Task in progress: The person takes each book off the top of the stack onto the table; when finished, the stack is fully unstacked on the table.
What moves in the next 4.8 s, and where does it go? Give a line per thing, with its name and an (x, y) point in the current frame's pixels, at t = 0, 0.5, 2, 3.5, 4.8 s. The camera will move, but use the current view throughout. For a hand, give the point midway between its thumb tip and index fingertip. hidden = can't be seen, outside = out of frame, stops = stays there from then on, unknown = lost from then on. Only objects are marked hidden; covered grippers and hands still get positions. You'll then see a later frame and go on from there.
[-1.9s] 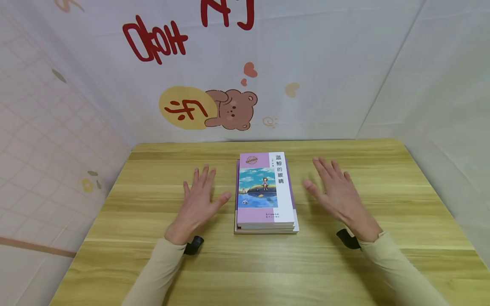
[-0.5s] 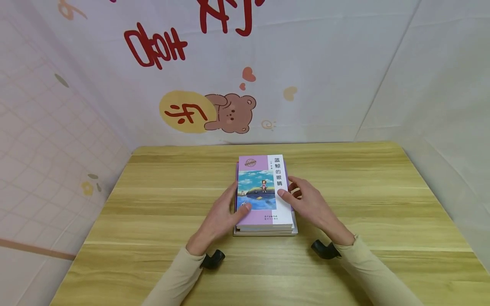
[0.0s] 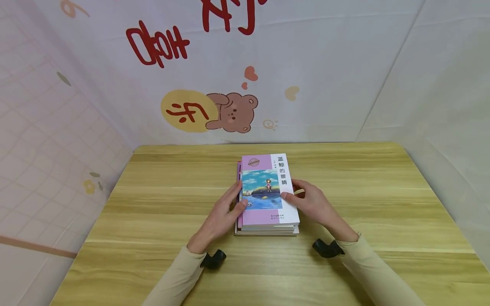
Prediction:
lilac book with whale and sea cover: (269, 190) (271, 188) (350, 167) (386, 168) (386, 170)
right hand: (285, 189) (288, 188) (376, 167) (411, 168) (391, 166)

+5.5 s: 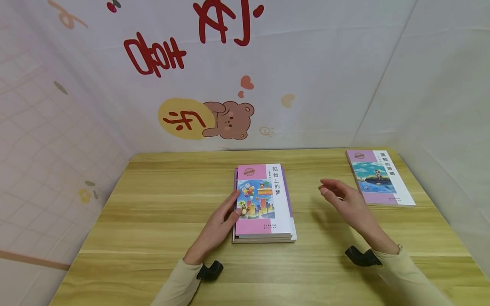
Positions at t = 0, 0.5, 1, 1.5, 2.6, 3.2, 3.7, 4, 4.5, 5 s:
pink book with balloons and city cover: (262, 200) (262, 200) (263, 200) (268, 200) (300, 193) (316, 184) (327, 179) (328, 174) stops
right hand: (323, 186) (294, 195) (283, 197) (283, 197) (320, 185) (338, 178) (350, 174) (352, 170) (351, 166) (349, 166)

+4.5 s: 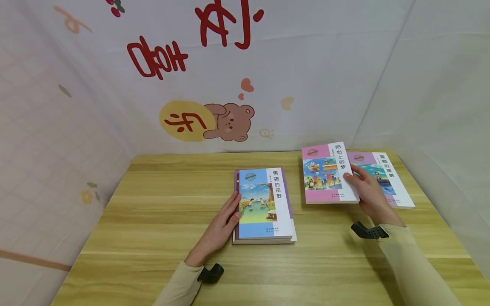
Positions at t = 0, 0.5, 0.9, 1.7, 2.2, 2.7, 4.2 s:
right hand: (351, 168) (349, 168) (348, 172) (345, 173) (324, 179) (302, 192) (282, 197)

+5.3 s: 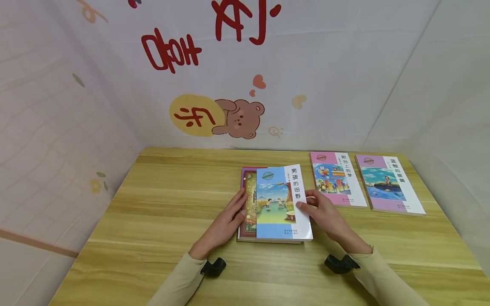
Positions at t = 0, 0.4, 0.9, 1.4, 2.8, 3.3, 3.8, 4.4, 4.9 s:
blue book with children in field cover: (283, 201) (290, 206) (306, 213) (329, 217) (398, 237) (415, 246) (422, 253) (429, 261) (429, 261)
right hand: (299, 200) (308, 202) (323, 205) (346, 210) (421, 231) (439, 241) unknown

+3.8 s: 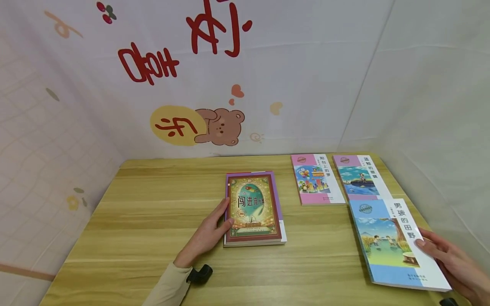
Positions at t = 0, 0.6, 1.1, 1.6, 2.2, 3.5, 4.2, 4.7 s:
blue book with children in field cover: (392, 241) (399, 248) stops

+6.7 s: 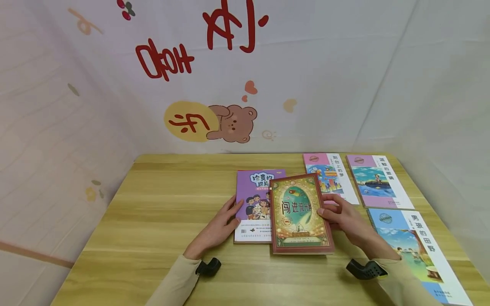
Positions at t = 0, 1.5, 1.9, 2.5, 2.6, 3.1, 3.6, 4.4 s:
dark red book with ornate gold and green cover: (300, 213) (351, 240) (353, 244) (351, 246) stops
right hand: (321, 205) (374, 230) (375, 233) (372, 239) (372, 240) (372, 221) (321, 198) (288, 199)

